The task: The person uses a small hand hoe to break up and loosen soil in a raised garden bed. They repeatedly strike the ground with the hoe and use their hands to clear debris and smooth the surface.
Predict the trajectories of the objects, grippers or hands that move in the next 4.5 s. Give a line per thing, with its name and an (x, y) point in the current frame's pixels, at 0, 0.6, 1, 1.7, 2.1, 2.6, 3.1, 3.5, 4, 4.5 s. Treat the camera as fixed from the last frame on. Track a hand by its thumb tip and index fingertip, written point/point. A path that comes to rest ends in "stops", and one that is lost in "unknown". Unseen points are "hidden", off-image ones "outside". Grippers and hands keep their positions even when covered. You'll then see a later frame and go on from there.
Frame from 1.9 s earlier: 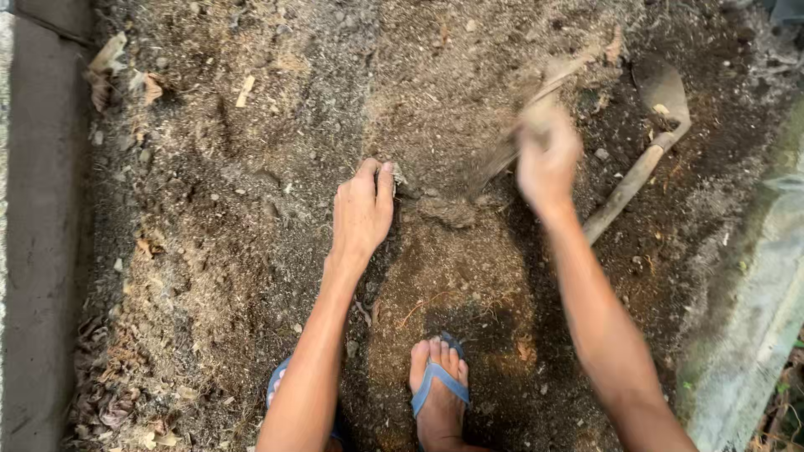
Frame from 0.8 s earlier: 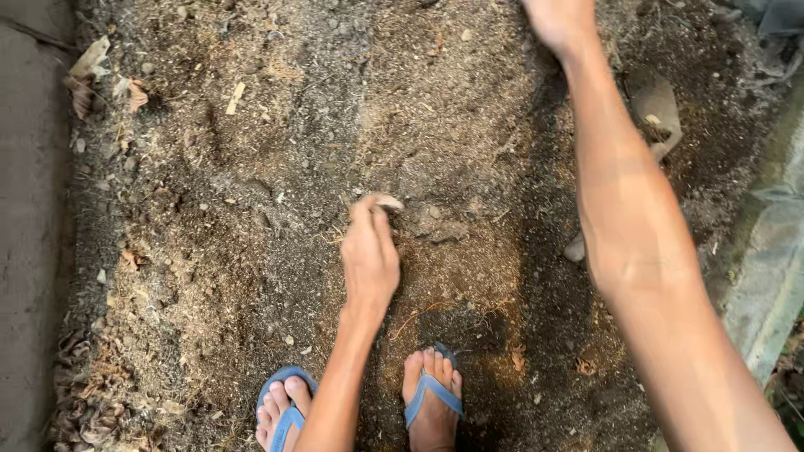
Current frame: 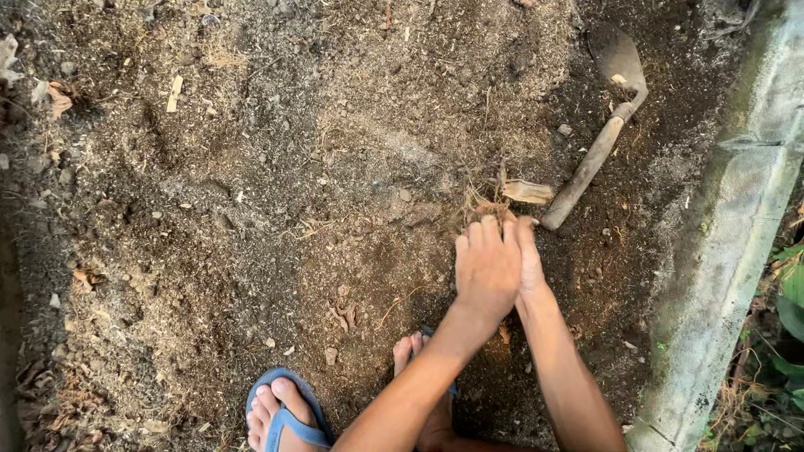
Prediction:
clump of dry roots and husk: (509, 201) (526, 286) hidden hidden hidden hidden hidden hidden hidden hidden
dark clump of soil debris: hidden hidden hidden hidden hidden (536, 97) (733, 164) hidden hidden hidden
left hand: (511, 243)/(507, 224) (423, 169)/(423, 141) (443, 230)/(443, 192) (400, 132)/(391, 100) (419, 102)/(382, 40) (409, 109)/(377, 49) (400, 168)/(370, 102) (356, 163)/(255, 101) (302, 48)/outside outside
right hand: (525, 222)/(496, 213) (504, 317)/(505, 300) (404, 342)/(410, 344) (514, 27)/outside outside (542, 61)/(540, 74) (718, 164)/(705, 162) (535, 142)/(610, 84) outside outside

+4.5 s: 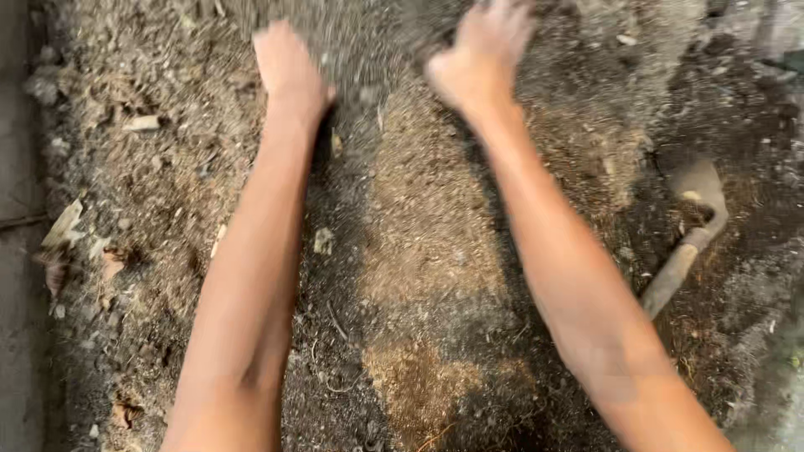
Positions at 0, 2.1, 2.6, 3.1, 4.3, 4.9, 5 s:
left hand: (339, 93)/(301, 46) (308, 100)/(277, 21) (312, 125)/(239, 39) outside (377, 390)/(338, 364) (373, 387)/(335, 354) (372, 385)/(333, 353)
right hand: (427, 69)/(460, 40) outside (359, 8)/outside (231, 305)/(213, 281) (417, 333)/(396, 328) (546, 403)/(537, 408) (593, 418)/(588, 414)

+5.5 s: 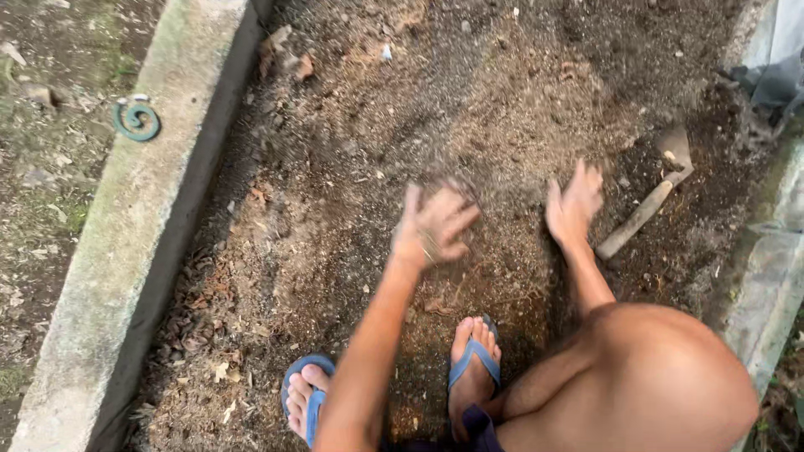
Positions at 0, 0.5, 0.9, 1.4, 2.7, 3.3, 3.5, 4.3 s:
left hand: (434, 260)/(461, 230) (423, 224)/(415, 190) (385, 152)/(385, 149) (484, 113)/(471, 118) (387, 109)/(354, 71) outside outside outside
right hand: (551, 183)/(575, 166) (437, 234)/(434, 210) (537, 281)/(559, 255) (535, 311)/(567, 291) outside outside outside outside

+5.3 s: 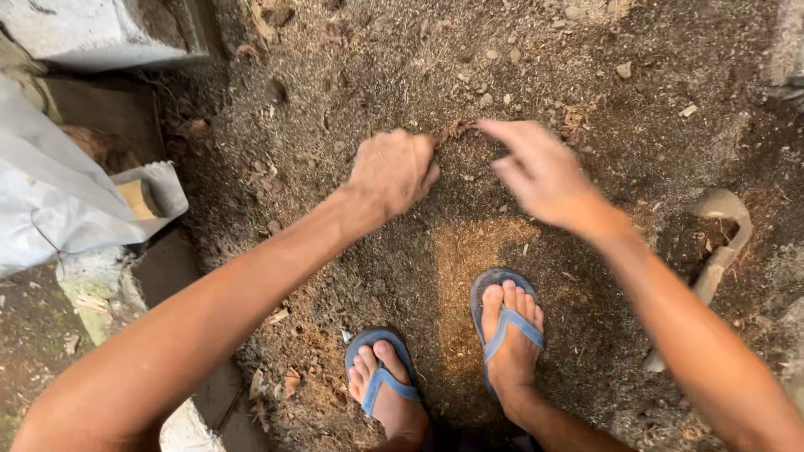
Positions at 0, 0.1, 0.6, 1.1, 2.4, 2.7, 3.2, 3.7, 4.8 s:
long thin brown root: hidden (369, 122) (393, 142) (732, 167) hidden hidden hidden hidden hidden
bunch of dry leaves and orange fibrous roots: hidden hidden hidden hidden outside outside (402, 34) (504, 108) hidden
left hand: (418, 155)/(406, 160) (424, 163)/(410, 159) (464, 185)/(458, 177) (551, 164)/(549, 116) outside outside outside (448, 61)/(448, 67) (445, 77)/(453, 18)
right hand: (474, 186)/(466, 146) (455, 168)/(439, 137) (468, 184)/(465, 164) (500, 297)/(512, 284) outside outside (394, 113)/(398, 58) (536, 89)/(519, 96) (489, 311)/(491, 282)

